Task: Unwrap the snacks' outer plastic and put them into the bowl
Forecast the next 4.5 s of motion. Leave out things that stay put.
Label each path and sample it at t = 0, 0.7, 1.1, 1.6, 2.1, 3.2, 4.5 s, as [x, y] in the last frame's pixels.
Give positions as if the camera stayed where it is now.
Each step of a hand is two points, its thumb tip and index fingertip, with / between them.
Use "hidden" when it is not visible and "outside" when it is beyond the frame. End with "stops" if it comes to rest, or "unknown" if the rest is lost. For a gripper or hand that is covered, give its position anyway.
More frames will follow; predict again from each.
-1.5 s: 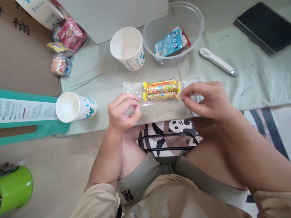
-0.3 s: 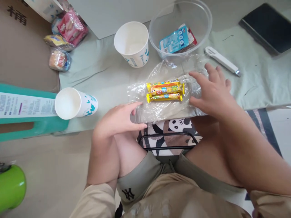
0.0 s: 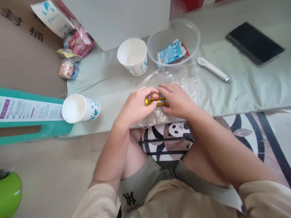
yellow snack bars: [156, 99] [187, 80] [171, 53] stops
clear plastic wrap: [170, 100] [159, 103] [164, 102] [159, 106] [164, 98] [167, 94] [156, 136]
left hand: [154, 106]/[159, 97] [146, 96]/[152, 91] [147, 97]/[152, 93] [139, 96]/[144, 94] [139, 108]/[143, 109] [141, 86]/[137, 89] [148, 105]/[157, 103]
right hand: [164, 107]/[155, 92] [176, 92]/[175, 80] [169, 54]/[171, 30] [176, 120]/[173, 122] [191, 109]/[193, 109] [204, 83]/[207, 78] [189, 98]/[188, 87]

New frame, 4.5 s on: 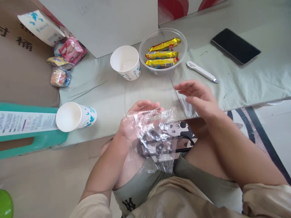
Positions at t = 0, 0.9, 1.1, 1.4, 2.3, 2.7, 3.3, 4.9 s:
clear plastic wrap: [152, 136] [163, 116] [162, 116] [163, 111] [157, 99] [157, 96] [159, 91] [124, 64]
left hand: [143, 108]/[151, 105] [152, 100]/[150, 95] [147, 94]/[149, 96] [142, 94]/[145, 100] [143, 96]/[143, 96] [143, 96]/[136, 91] [158, 98]/[161, 94] [62, 65]/[53, 64]
right hand: [181, 98]/[179, 88] [164, 100]/[168, 94] [166, 99]/[172, 100] [176, 88]/[170, 96] [169, 93]/[169, 93] [163, 100]/[167, 94] [160, 97]/[159, 98] [157, 95]/[158, 93]

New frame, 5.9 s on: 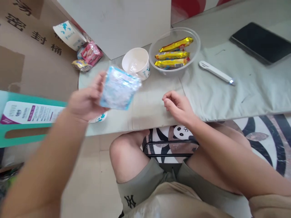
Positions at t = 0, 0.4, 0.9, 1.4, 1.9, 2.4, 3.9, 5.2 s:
blue packet and cracker snack bundle: [119, 88] [171, 93] [165, 96] [161, 98] [163, 98] [163, 97] [155, 96] [155, 96]
clear plastic wrap: hidden hidden hidden hidden hidden hidden [162, 94] [153, 111]
white utility knife: [217, 73] [217, 73] [209, 73] [204, 86] [180, 90] [203, 93] [200, 78] [200, 78]
left hand: [108, 76]/[113, 71] [170, 100]/[168, 85] [162, 98]/[155, 83] [161, 102]/[156, 84] [164, 101]/[156, 87] [162, 101]/[155, 87] [132, 97]/[133, 87] [146, 112]/[142, 113]
right hand: [163, 99]/[164, 103] [196, 81]/[195, 76] [213, 82]/[210, 73] [210, 72]/[203, 82] [175, 89]/[176, 88] [195, 92]/[198, 92] [217, 83]/[208, 85] [170, 101]/[164, 93]

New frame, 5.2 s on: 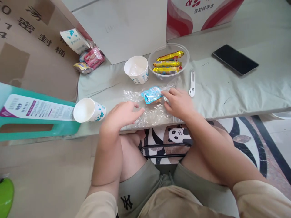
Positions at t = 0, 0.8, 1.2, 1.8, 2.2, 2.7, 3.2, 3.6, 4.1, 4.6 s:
blue packet and cracker snack bundle: [152, 95] [147, 98] [148, 96] [178, 56] [162, 59] stops
clear plastic wrap: [150, 110] [139, 109] [139, 109] [159, 106] [166, 107] [155, 106] [155, 108] [157, 99] [155, 105] [153, 95]
left hand: [144, 110]/[141, 112] [125, 101]/[120, 93] [142, 103]/[144, 97] [141, 103]/[142, 95] [152, 100]/[154, 97] [147, 110]/[148, 91] [138, 102]/[136, 92] [152, 120]/[155, 108] [142, 99]/[143, 90] [143, 109]/[148, 107]
right hand: [165, 101]/[161, 94] [153, 101]/[149, 95] [156, 93]/[153, 93] [190, 47]/[186, 60] [169, 48]/[165, 46] [165, 111]/[154, 100] [170, 103]/[164, 93] [172, 95]/[170, 88] [168, 121]/[163, 122] [173, 98]/[164, 95]

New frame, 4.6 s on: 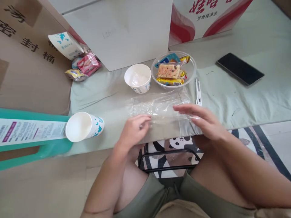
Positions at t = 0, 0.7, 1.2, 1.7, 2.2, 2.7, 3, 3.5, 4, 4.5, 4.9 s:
clear plastic wrap: [160, 109] [156, 109] [153, 107] [153, 109] [152, 114] [158, 112] [155, 111] [156, 117] [159, 115] [159, 115] [158, 112]
left hand: [149, 124]/[154, 121] [131, 110]/[130, 113] [127, 106]/[127, 113] [152, 113]/[154, 111] [164, 143]/[168, 122] [152, 120]/[160, 125] [146, 113]/[145, 115] [147, 117]/[141, 102] [149, 119]/[142, 97] [152, 121]/[153, 120] [149, 112]/[147, 114]
right hand: [189, 117]/[174, 110] [176, 100]/[176, 105] [180, 96]/[183, 87] [158, 121]/[154, 111] [167, 124]/[162, 119] [178, 127]/[170, 110] [167, 112]/[168, 110] [170, 113]/[166, 100] [163, 119]/[163, 114] [169, 119]/[169, 120] [169, 111]/[168, 108]

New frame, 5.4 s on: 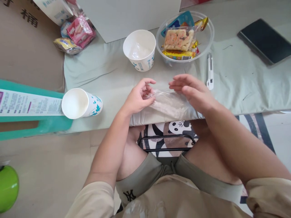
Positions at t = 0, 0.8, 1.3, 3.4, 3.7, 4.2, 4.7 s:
clear plastic wrap: [166, 103] [166, 97] [166, 84] [139, 51] stops
plastic-wrapped pink snack pack: [80, 31] [80, 31] [80, 31] [53, 7] [126, 66] [177, 82] [152, 79]
left hand: [155, 100]/[156, 85] [161, 92]/[163, 90] [172, 87]/[163, 77] outside [110, 43]/[129, 52] [178, 85]/[169, 69] [154, 75]/[145, 72]
right hand: [176, 90]/[171, 80] [176, 92]/[170, 90] [173, 88]/[177, 79] [156, 95]/[155, 96] [197, 79]/[200, 81] [177, 90]/[185, 80] [210, 78]/[215, 80]

